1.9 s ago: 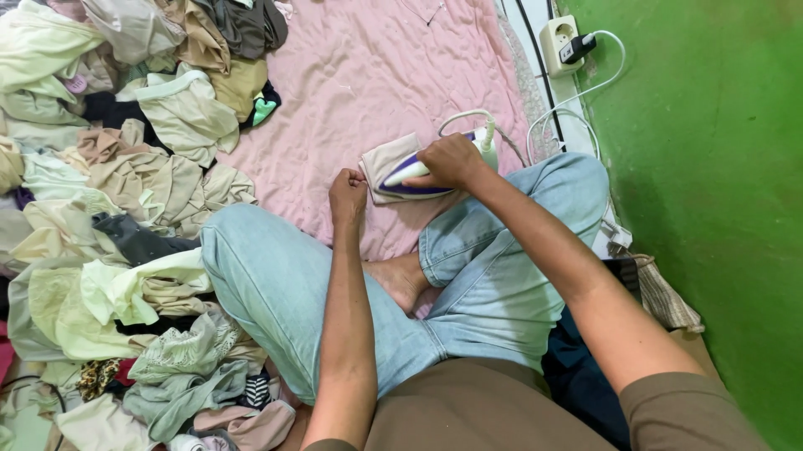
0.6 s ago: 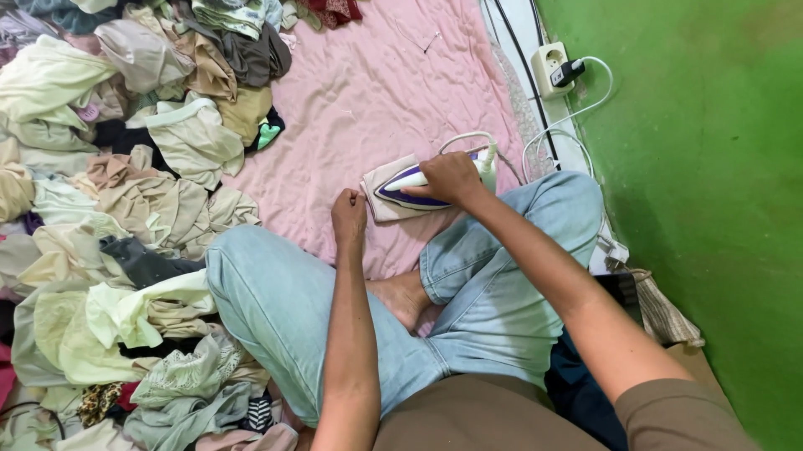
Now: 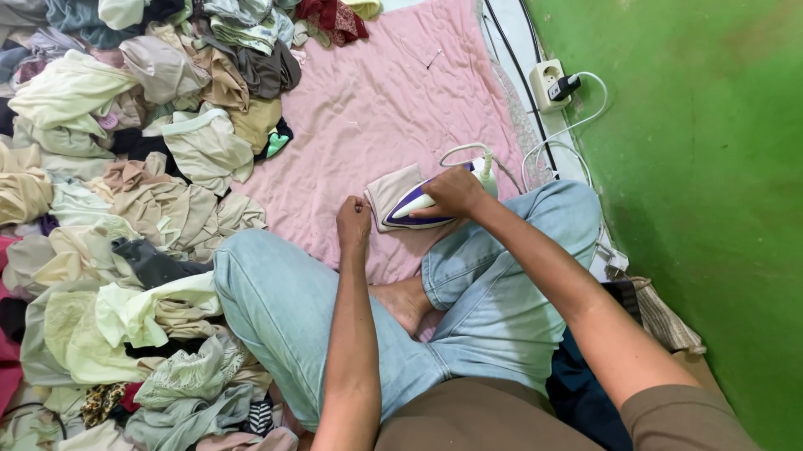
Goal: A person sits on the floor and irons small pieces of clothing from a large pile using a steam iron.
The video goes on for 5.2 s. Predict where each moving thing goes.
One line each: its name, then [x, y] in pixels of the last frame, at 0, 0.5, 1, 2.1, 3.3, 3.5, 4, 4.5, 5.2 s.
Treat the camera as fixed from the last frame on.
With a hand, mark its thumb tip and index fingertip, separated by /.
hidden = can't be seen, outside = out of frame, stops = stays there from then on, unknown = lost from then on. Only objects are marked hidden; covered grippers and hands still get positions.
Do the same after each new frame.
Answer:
purple and white steam iron: [439, 197] [433, 184] [432, 183] [431, 180] [434, 181] [434, 182] [434, 184] [431, 194] [429, 187]
folded pale pink garment: [393, 193] [395, 205] [393, 206] [394, 207] [393, 207] [393, 208] [393, 206] [390, 192] [393, 209]
right hand: [413, 216]/[434, 197] [400, 173]/[433, 173] [399, 186]/[430, 175] [399, 178]/[432, 174] [403, 184]/[432, 173] [404, 193]/[429, 175] [404, 200]/[428, 182] [408, 211]/[430, 191] [398, 193]/[427, 180]

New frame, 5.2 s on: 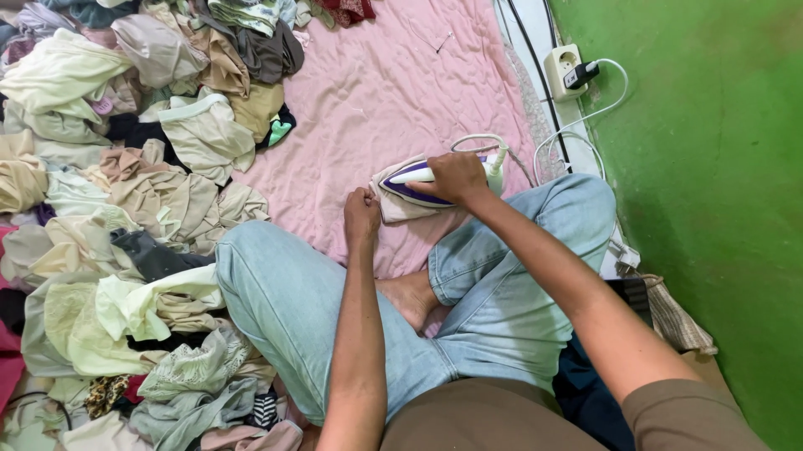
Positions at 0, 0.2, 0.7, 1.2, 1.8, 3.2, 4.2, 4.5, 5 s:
purple and white steam iron: [439, 180] [445, 189] [441, 181] [439, 175] [446, 181] [443, 174] [470, 61] [488, 92] [485, 98]
folded pale pink garment: [400, 202] [398, 182] [400, 197] [401, 199] [399, 182] [402, 199] [406, 188] stops
right hand: [408, 187]/[438, 174] [420, 210]/[441, 188] [411, 192]/[439, 176] [406, 171]/[440, 163] [422, 201]/[445, 181] [409, 182]/[439, 169] [467, 74]/[474, 72] [487, 108]/[491, 104] [476, 164]/[480, 158]

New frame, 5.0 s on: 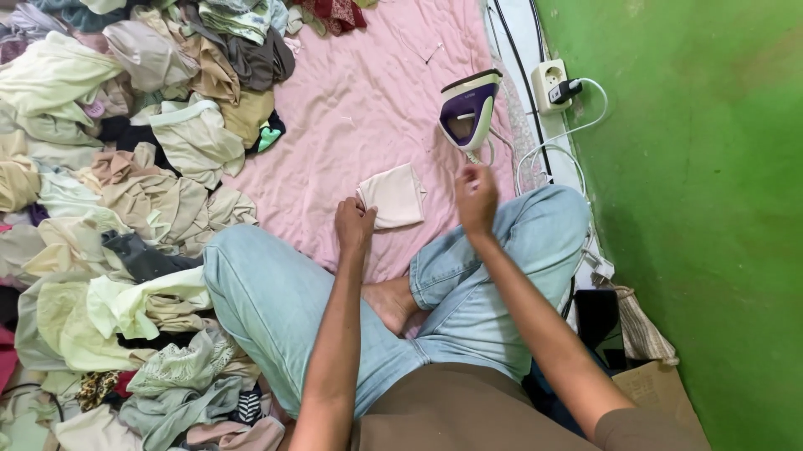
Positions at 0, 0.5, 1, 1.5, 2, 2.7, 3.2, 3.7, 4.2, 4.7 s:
folded pale pink garment: [391, 197] [389, 197] [392, 198] [386, 196] [370, 213] hidden hidden hidden hidden hidden
left hand: [375, 209]/[362, 209] [376, 213]/[365, 217] [381, 210]/[363, 208] [372, 203]/[360, 204] [359, 220]/[356, 221] unknown
right hand: [458, 177]/[462, 172] [410, 204]/[415, 203] [409, 190]/[422, 184] [407, 186]/[414, 189] [423, 196]/[420, 201] [421, 206]/[419, 202] [420, 206]/[418, 201] [421, 207]/[418, 202] stops

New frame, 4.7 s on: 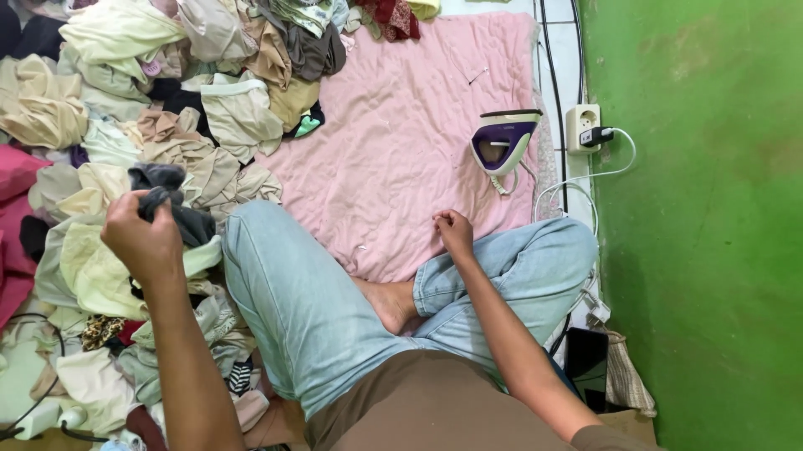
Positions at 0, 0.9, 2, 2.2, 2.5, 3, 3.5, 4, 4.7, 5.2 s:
dark gray dotted underwear: [171, 204] [429, 227] [429, 219] [424, 222] [416, 220] [403, 170] [393, 209] [396, 218] [391, 201] [420, 221]
left hand: [163, 200]/[154, 194] [299, 209]/[290, 197] [405, 259]/[404, 237] [380, 244]/[380, 234] [367, 242]/[375, 242] [343, 196]/[346, 209] [364, 243]/[366, 241] [370, 170]/[378, 161] [337, 168]/[333, 168] [336, 226]/[335, 215]
right hand: [438, 217]/[433, 217] [449, 220]/[434, 218] [432, 228]/[443, 185] [460, 231]/[466, 199] [483, 224]/[475, 220] [490, 180]/[495, 177] [454, 209]/[466, 196] [446, 209]/[454, 206] [479, 188]/[488, 193] [520, 214]/[520, 208]

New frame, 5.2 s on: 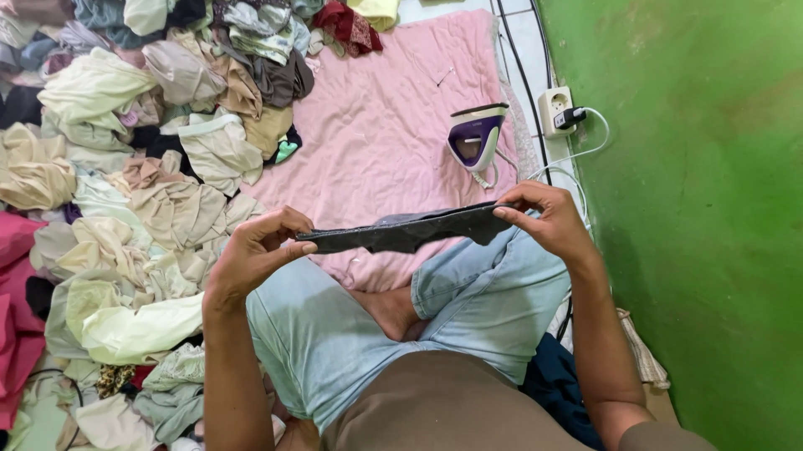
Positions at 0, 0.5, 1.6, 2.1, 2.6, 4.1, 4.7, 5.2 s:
purple and white steam iron: [476, 135] [476, 135] [476, 135] [476, 135] [451, 132] [418, 183] [418, 173] [371, 177]
dark gray dotted underwear: [401, 231] [398, 231] [374, 190] stops
left hand: [317, 248]/[315, 238] [326, 236]/[326, 226] [339, 222]/[338, 216] [357, 240]/[350, 237] [356, 239]/[350, 234] [350, 231]/[347, 237] stops
right hand: [496, 210]/[495, 204] [477, 206]/[473, 196] [408, 227]/[401, 209] [461, 186]/[490, 167] [448, 148]/[461, 140] [390, 186]/[413, 179] [393, 174]/[419, 170] [343, 183]/[366, 170]

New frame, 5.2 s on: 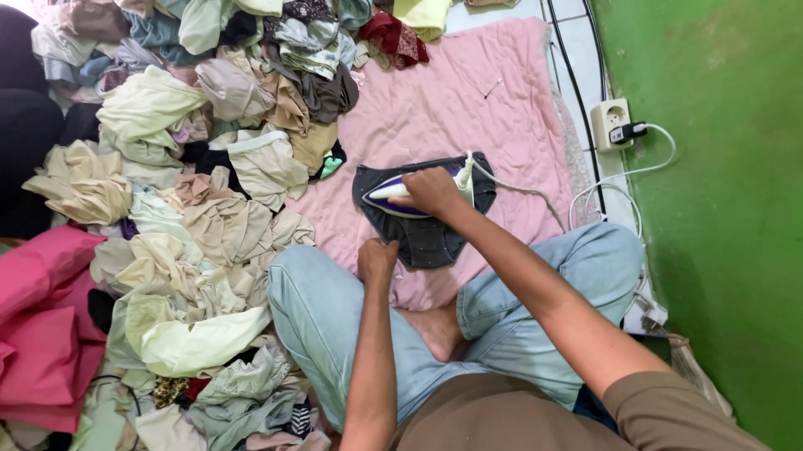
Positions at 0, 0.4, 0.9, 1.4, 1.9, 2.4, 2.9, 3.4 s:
purple and white steam iron: [419, 194] [443, 193] [479, 195] [509, 124] [521, 118] stops
left hand: [395, 244]/[388, 248] [395, 245]/[388, 246] [394, 244]/[385, 245] [394, 246]/[388, 249] [395, 243]/[388, 247] [374, 203]/[377, 195] [370, 170]/[373, 173] [369, 247]/[369, 246]
right hand: [389, 200]/[412, 186] [412, 194]/[439, 188] [456, 183]/[484, 188] [520, 122]/[520, 131] [513, 142]/[524, 134] [483, 173]/[477, 162] [472, 168]/[469, 162] [495, 235]/[484, 227]

